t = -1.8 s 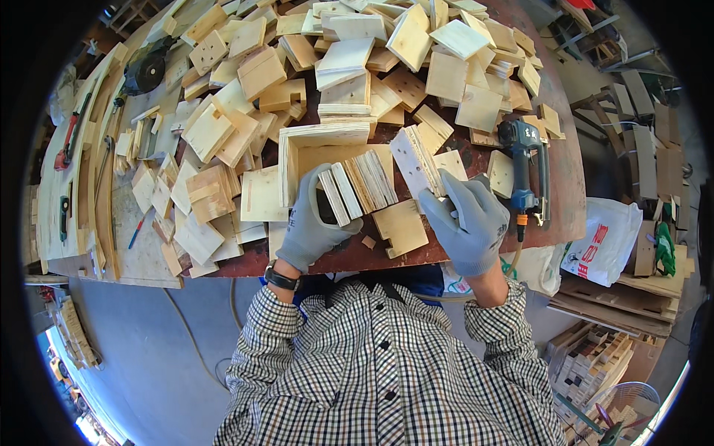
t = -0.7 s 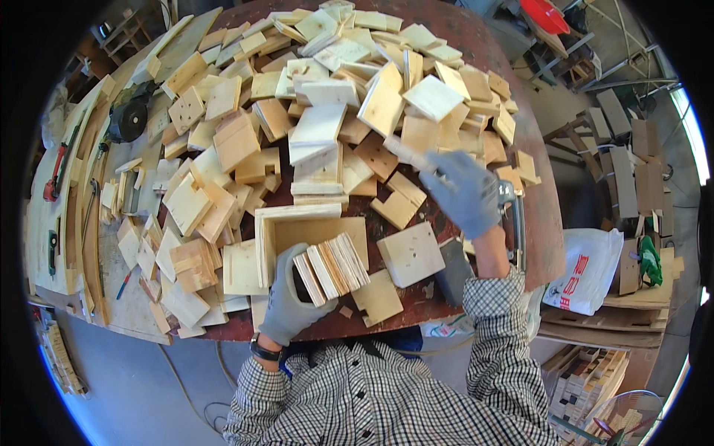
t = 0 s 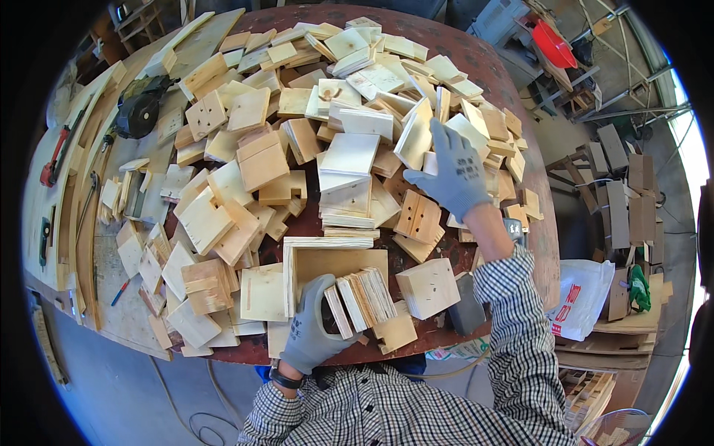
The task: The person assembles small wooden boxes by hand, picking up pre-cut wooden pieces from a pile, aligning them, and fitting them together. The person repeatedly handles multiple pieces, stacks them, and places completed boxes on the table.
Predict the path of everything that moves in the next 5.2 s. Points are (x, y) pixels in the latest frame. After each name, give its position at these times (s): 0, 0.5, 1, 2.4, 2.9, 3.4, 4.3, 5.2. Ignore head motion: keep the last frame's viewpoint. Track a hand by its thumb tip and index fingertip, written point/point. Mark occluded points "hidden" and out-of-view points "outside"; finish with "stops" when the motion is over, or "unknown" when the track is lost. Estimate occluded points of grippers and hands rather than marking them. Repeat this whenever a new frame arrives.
stack of plywood squares: (366, 299) (365, 295) (357, 291) (364, 293) (371, 296) (378, 297) hidden (386, 299)
pale yellow plywood square: (414, 134) (419, 133) (384, 284) (431, 220) (405, 154) hidden hidden hidden
tan wood square with small drilled holes: (205, 115) (205, 115) (205, 115) (205, 115) (205, 115) (205, 115) (209, 112) (245, 101)
left hand: (360, 332)/(332, 279) (356, 328)/(332, 274) (350, 322)/(328, 271) (354, 323)/(327, 272) (364, 328)/(335, 275) (367, 329)/(338, 275) unknown
right hand: (412, 175)/(433, 127) (411, 165)/(438, 111) (385, 291)/(385, 281) (451, 213)/(441, 181) (420, 163)/(427, 156) (330, 125)/(336, 100) (213, 128)/(202, 98) (218, 153)/(229, 132)

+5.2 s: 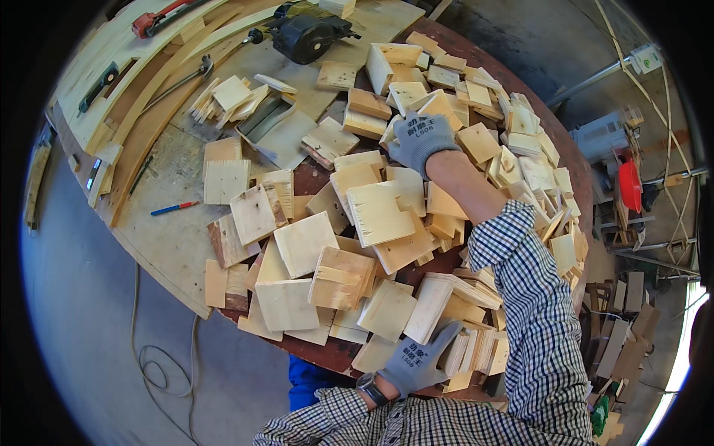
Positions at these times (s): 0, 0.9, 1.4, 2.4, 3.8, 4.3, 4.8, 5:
stack of plywood squares: (474, 350) (481, 350) (475, 348) (481, 343) (465, 334) (449, 326) (456, 332) (456, 333)
whitish plywood square: (307, 243) (307, 243) (332, 218) (365, 188) stops
smooth beige plywood square: (287, 304) (287, 304) (287, 304) (352, 254) (533, 345) (488, 340) (490, 339) hidden
left hand: (449, 368)/(459, 322) (452, 369)/(461, 321) (456, 366)/(461, 320) (455, 365)/(462, 316) (439, 355)/(450, 309) (430, 352)/(440, 307) stops
right hand: (387, 143)/(402, 130) (351, 207)/(344, 167) (341, 246)/(340, 184) (343, 252)/(360, 227) (529, 351)/(523, 355) (476, 349)/(474, 348) (473, 357)/(491, 308) (464, 360)/(489, 300)

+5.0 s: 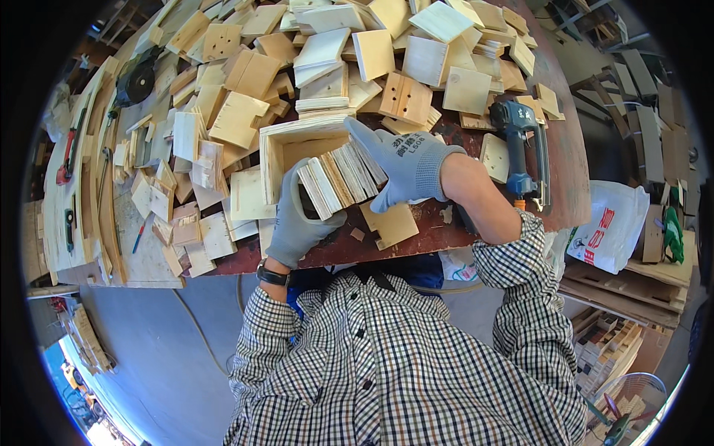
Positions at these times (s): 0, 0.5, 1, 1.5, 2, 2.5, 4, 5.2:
right hand: (376, 202)/(357, 122) (372, 204)/(353, 136) (375, 205)/(350, 139) (393, 195)/(349, 127) (376, 196)/(352, 136) (370, 214)/(355, 122) (378, 189)/(385, 167) (372, 152)/(389, 116)

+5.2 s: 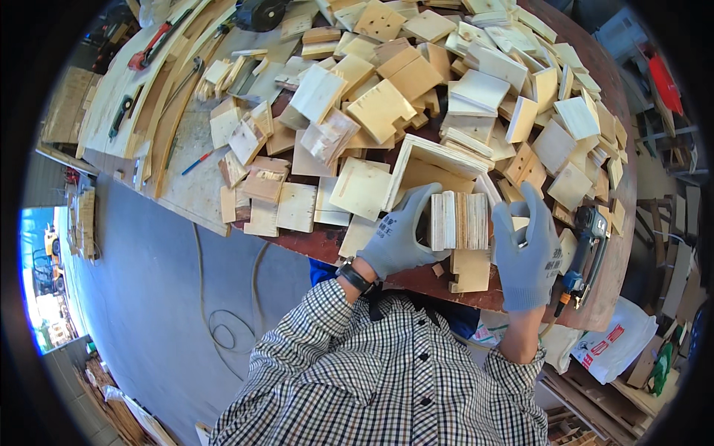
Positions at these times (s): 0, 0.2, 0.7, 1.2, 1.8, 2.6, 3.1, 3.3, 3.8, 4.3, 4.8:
stack of plywood squares: (466, 221) (468, 222) (469, 220) (462, 218) (467, 217) (463, 215) (467, 211) (432, 191) (428, 180) stops
pinkish plywood square: hidden hidden hidden hidden (423, 234) (404, 267) (381, 253) stops
thick pine square with a knot: hidden hidden hidden hidden hidden (444, 218) (447, 212) (434, 185) (430, 175) stops
left hand: (446, 252)/(436, 186) (450, 252)/(440, 187) (448, 248)/(440, 184) (439, 249)/(431, 179) (435, 263)/(418, 195) (392, 268)/(407, 235) (385, 259)/(376, 204) (397, 221)/(396, 160) (399, 212)/(406, 169) (399, 205)/(413, 158) (401, 194)/(439, 150)
right hand: (501, 213)/(524, 189) (486, 182)/(500, 183) (533, 178)/(541, 181) (486, 232)/(498, 212) (446, 248)/(511, 216) (444, 236)/(505, 206) (452, 229)/(503, 208) (444, 205)/(448, 198) (437, 193)/(451, 190) (427, 215)/(454, 177) (423, 209)/(454, 180)

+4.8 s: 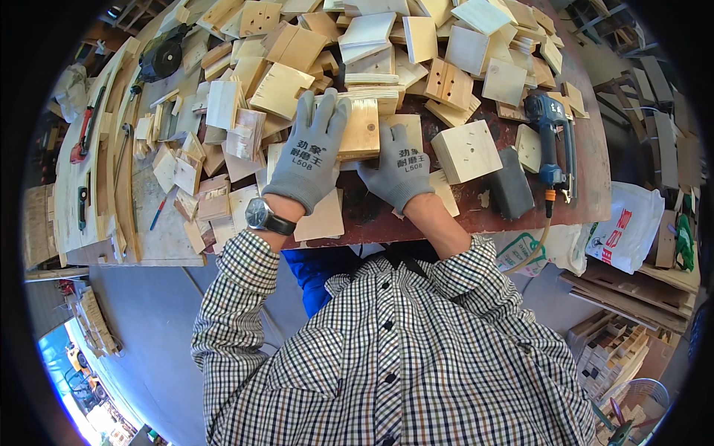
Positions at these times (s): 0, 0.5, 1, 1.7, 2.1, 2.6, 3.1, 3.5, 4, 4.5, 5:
stack of plywood squares: (353, 136) (350, 134) (347, 135) (344, 135) (341, 134) (347, 134) (356, 127) (358, 129) (398, 161) (392, 154) (366, 142)
thick pine square with a knot: (353, 126) (349, 124) (346, 127) (335, 106) (282, 88) (262, 126) (314, 123) (302, 126) (352, 186) (351, 181) (337, 198)
left hand: (332, 158)/(345, 101) (333, 154)/(333, 99) (339, 156)/(329, 101) (319, 133)/(318, 97) (265, 113)/(280, 108) (248, 164)/(262, 136) (293, 148)/(317, 161) (286, 154)/(314, 156) (357, 231)/(330, 176) (372, 211)/(316, 152) (359, 212)/(319, 161)
right hand: (362, 163)/(379, 123) (351, 162)/(380, 121) (354, 165)/(378, 129) (352, 164)/(376, 127) (358, 165)/(377, 129) (356, 142)/(374, 142) (362, 134)/(368, 132) (370, 139)/(387, 120) (386, 196)/(432, 135) (380, 187)/(418, 129) (368, 175)/(376, 117)

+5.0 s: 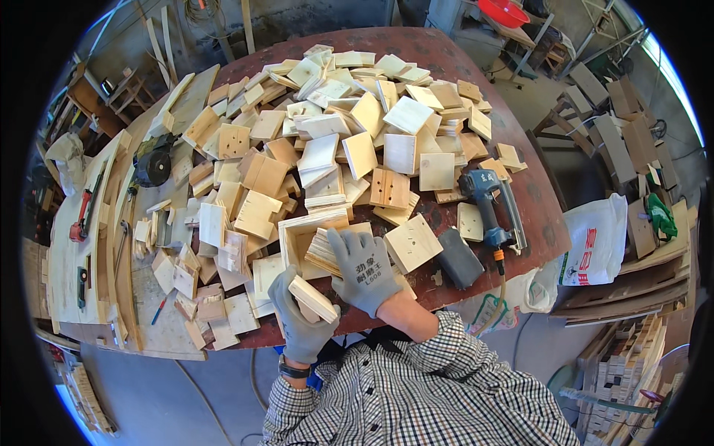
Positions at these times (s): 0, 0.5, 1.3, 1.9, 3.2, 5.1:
thick pine square with a knot: (312, 300) (317, 304) (336, 295) (329, 284) (331, 288) (313, 293)
thin white plywood square: hidden hidden hidden (382, 183) (339, 283) hidden
left hand: (333, 308)/(294, 272) (345, 317)/(300, 277) (362, 309)/(327, 264) (356, 302)/(312, 258) (360, 301)/(322, 260) (346, 308)/(303, 268)
right hand: (336, 278)/(334, 230) (337, 263)/(355, 205) (389, 77)/(403, 77) (410, 169)/(400, 163) (341, 311)/(348, 276) (401, 112)/(401, 113)

